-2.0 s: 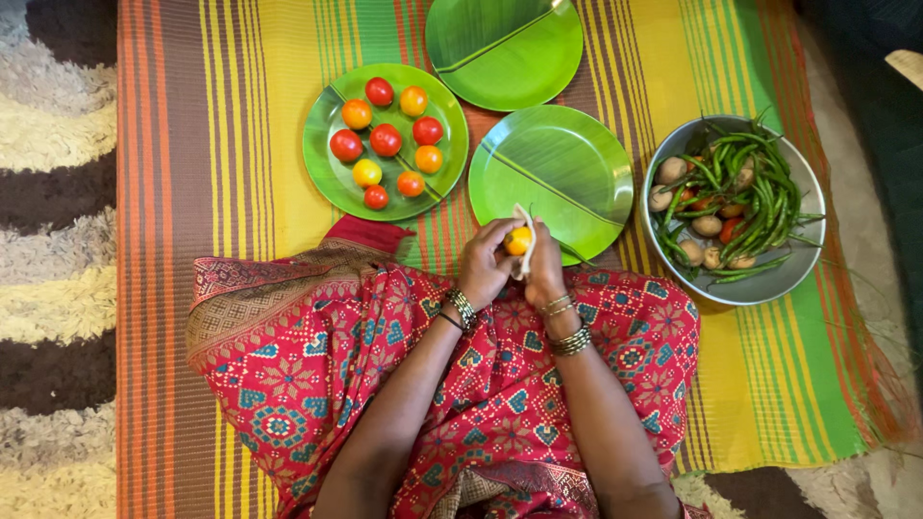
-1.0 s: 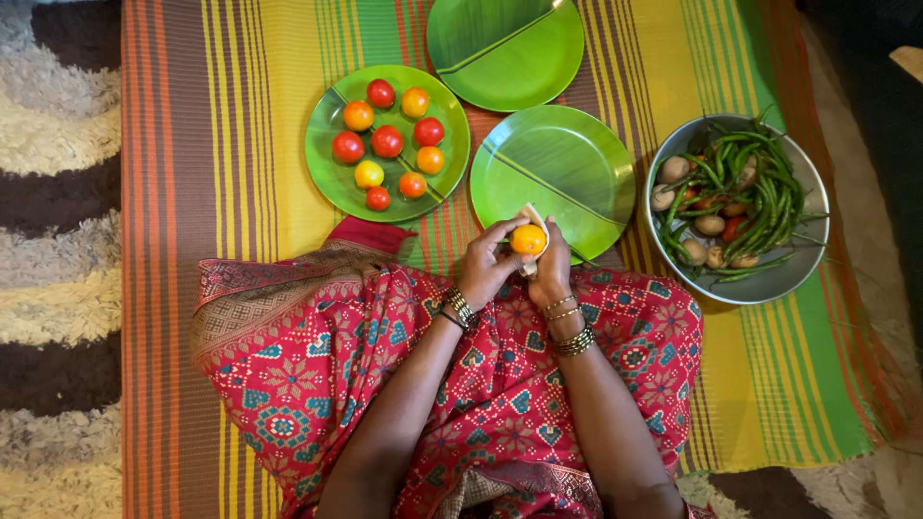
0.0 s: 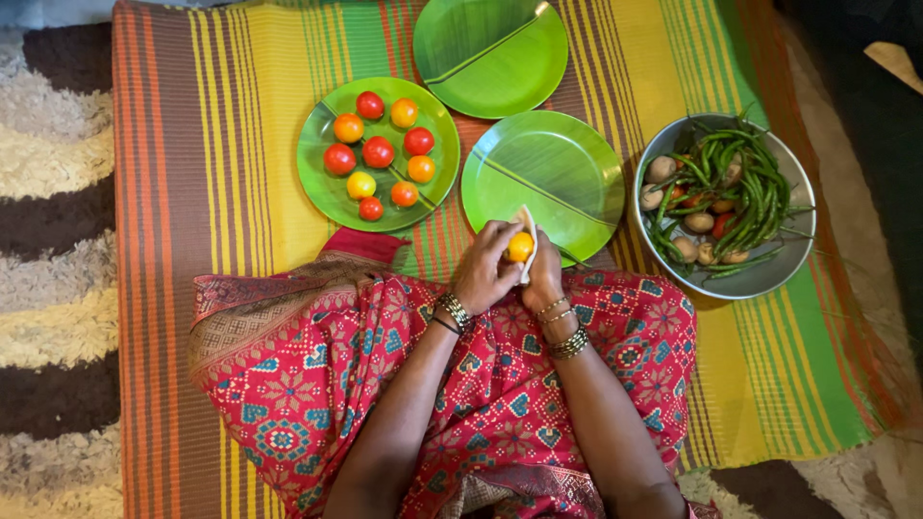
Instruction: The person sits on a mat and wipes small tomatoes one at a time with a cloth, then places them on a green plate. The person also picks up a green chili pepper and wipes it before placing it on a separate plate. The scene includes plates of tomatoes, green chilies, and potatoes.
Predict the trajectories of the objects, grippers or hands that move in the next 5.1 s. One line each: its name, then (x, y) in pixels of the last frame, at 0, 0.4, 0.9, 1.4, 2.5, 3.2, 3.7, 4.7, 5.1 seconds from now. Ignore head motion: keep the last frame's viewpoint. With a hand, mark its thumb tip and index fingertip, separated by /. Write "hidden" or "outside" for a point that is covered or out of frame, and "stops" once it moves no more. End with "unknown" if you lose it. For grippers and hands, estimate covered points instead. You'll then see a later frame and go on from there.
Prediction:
small orange tomato: (519, 247) (518, 244) (522, 243) (520, 241) (509, 237) (472, 227) (494, 258) (492, 263) (507, 254)
small white cloth: (531, 236) (526, 230) (526, 225) (529, 224) (525, 229) (511, 236) (505, 239) (510, 246) (518, 231)
left hand: (518, 265)/(518, 225) (512, 266)/(517, 227) (516, 261)/(519, 223) (520, 260)/(516, 226) (514, 254)/(507, 218) (463, 223)/(471, 214) (503, 267)/(489, 243) (506, 274)/(482, 251) (521, 264)/(498, 237)
right hand: (541, 232)/(519, 230) (542, 227)/(519, 232) (550, 222)/(522, 227) (549, 223)/(526, 228) (532, 229)/(520, 231) (533, 225)/(514, 216) (512, 252)/(500, 244) (519, 269)/(514, 245) (533, 248)/(517, 234)

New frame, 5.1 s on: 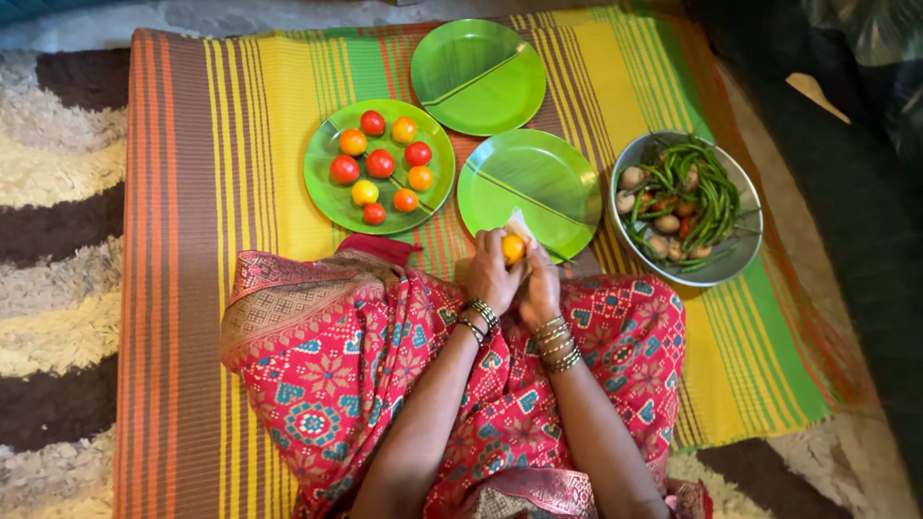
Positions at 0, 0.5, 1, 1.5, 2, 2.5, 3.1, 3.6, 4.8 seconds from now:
small orange tomato: (512, 248) (500, 235) (497, 234) (490, 235) (519, 234) (516, 235) (516, 236) (523, 240) (509, 232)
small white cloth: (519, 229) (513, 222) (510, 224) (501, 225) (528, 220) (523, 219) (523, 218) (528, 221) (520, 220)
left hand: (524, 258)/(504, 233) (511, 241)/(492, 218) (510, 242)/(491, 218) (506, 239)/(483, 219) (527, 248)/(515, 219) (525, 248)/(508, 221) (524, 248)/(511, 220) (529, 253)/(515, 222) (522, 242)/(504, 212)
right hand: (534, 244)/(518, 233) (523, 237)/(512, 230) (520, 239)/(509, 240) (510, 244)/(501, 234) (540, 233)/(526, 222) (533, 231)/(521, 218) stops

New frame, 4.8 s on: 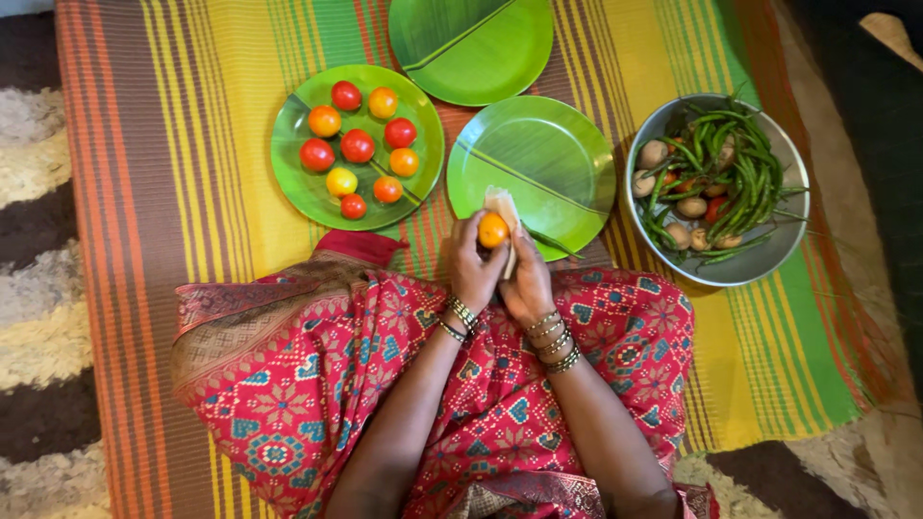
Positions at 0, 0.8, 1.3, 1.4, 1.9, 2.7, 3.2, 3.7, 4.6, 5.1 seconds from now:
small orange tomato: (492, 231) (497, 233) (500, 235) (518, 245) (516, 242) (490, 226) (502, 233) (507, 241) (499, 232) (492, 236)
left hand: (507, 242)/(486, 209) (509, 248)/(493, 213) (511, 251)/(497, 210) (520, 263)/(514, 219) (516, 258)/(513, 218) (497, 241)/(481, 206) (504, 248)/(495, 211) (507, 253)/(502, 220) (501, 247)/(496, 216) (502, 243)/(493, 222)
right hand: (518, 228)/(501, 214) (523, 229)/(499, 218) (525, 228)/(501, 222) (538, 222)/(512, 217) (539, 226)/(517, 225) (517, 228)/(502, 227) (525, 223)/(505, 218) (525, 227)/(507, 217) (520, 224)/(506, 209) (509, 230)/(499, 211)

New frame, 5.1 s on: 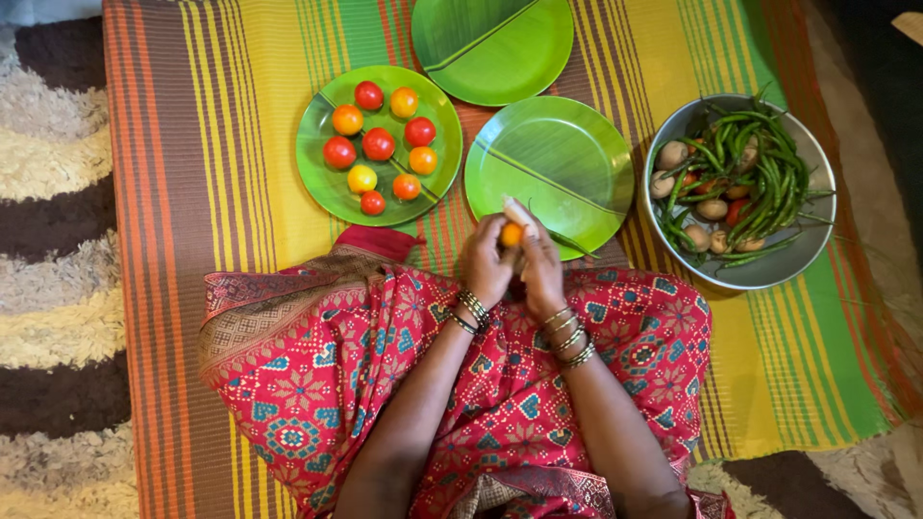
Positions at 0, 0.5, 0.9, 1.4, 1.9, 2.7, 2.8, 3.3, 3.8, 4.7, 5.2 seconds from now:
small orange tomato: (511, 235) (505, 234) (504, 230) (510, 227) (521, 236) (488, 224) (512, 230) (501, 224) (497, 225) (515, 232) (520, 236)
left hand: (521, 242)/(511, 221) (509, 244)/(501, 220) (511, 239)/(498, 214) (517, 241)/(502, 209) (530, 249)/(515, 214) (501, 228)/(489, 208) (523, 242)/(513, 212) (508, 231)/(492, 200) (503, 231)/(492, 208) (515, 235)/(507, 216) (529, 246)/(514, 219)
right hand: (528, 229)/(518, 210) (514, 235)/(512, 207) (520, 234)/(514, 206) (532, 230)/(521, 217) (549, 225)/(531, 218) (512, 235)/(505, 209) (536, 223)/(520, 213) (528, 227)/(511, 217) (524, 230)/(508, 221) (539, 225)/(523, 215) (549, 227)/(532, 221)

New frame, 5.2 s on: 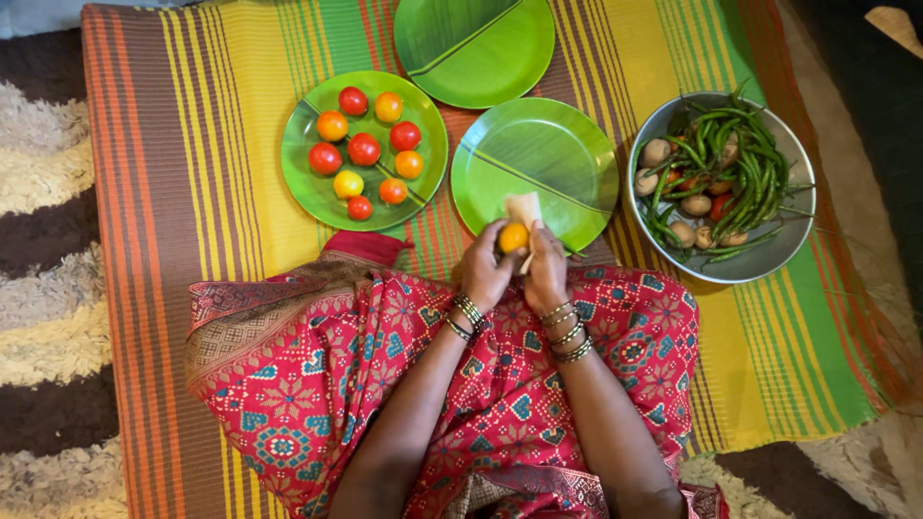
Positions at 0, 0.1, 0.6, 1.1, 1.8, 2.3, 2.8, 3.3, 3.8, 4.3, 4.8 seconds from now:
small orange tomato: (512, 238) (497, 230) (502, 230) (493, 229) (493, 235) (506, 234) (505, 236) (501, 229) (486, 225) (475, 221) (474, 220)
small white cloth: (525, 216) (510, 217) (515, 215) (508, 216) (507, 221) (520, 218) (516, 220) (517, 218) (507, 236) (503, 238) (512, 237)
left hand: (521, 247)/(506, 220) (508, 237)/(490, 215) (507, 236)/(494, 212) (504, 236)/(488, 212) (505, 244)/(490, 222) (512, 249)/(500, 218) (499, 232)/(498, 216) (511, 243)/(497, 221) (499, 236)/(480, 224) (482, 227)/(465, 218) (468, 222)/(459, 215)
right hand: (541, 228)/(524, 223) (521, 226)/(506, 230) (529, 229)/(512, 226) (515, 229)/(502, 229) (514, 232)/(499, 236) (528, 230)/(514, 227) (529, 229)/(512, 228) (529, 230)/(513, 220) (528, 232)/(509, 226) (519, 236)/(499, 230) (538, 228)/(519, 223)

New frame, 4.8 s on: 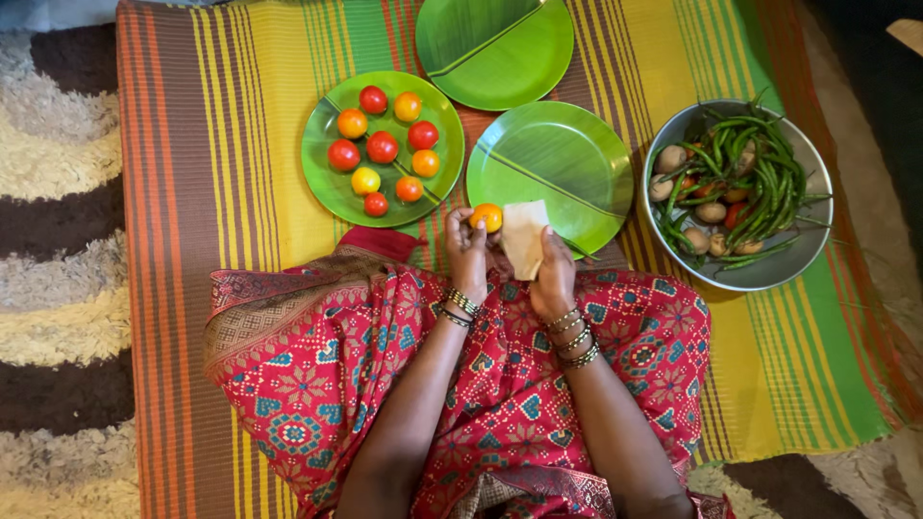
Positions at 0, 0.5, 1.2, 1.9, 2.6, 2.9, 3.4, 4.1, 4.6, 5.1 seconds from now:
small orange tomato: (486, 218) (496, 222) (515, 233) (521, 237) (532, 241) (510, 233) (507, 239) (514, 236) (530, 242) (524, 236)
small white cloth: (524, 236) (557, 225) (529, 220) (532, 220) (538, 217) (517, 221) (513, 223) (526, 224) (538, 217) (535, 216)
left hand: (480, 220)/(471, 213) (487, 219)/(487, 213) (526, 242)/(515, 214) (529, 249)/(514, 227) (533, 256)/(533, 222) (517, 243)/(508, 218) (514, 251)/(505, 223) (525, 249)/(505, 221) (535, 254)/(522, 226) (533, 245)/(519, 217)
right hand: (550, 228)/(532, 223) (582, 224)/(564, 211) (542, 229)/(527, 220) (544, 230)/(535, 213) (556, 226)/(538, 217) (521, 235)/(516, 210) (518, 237)/(518, 210) (538, 230)/(523, 225) (555, 227)/(538, 218) (551, 224)/(536, 214)

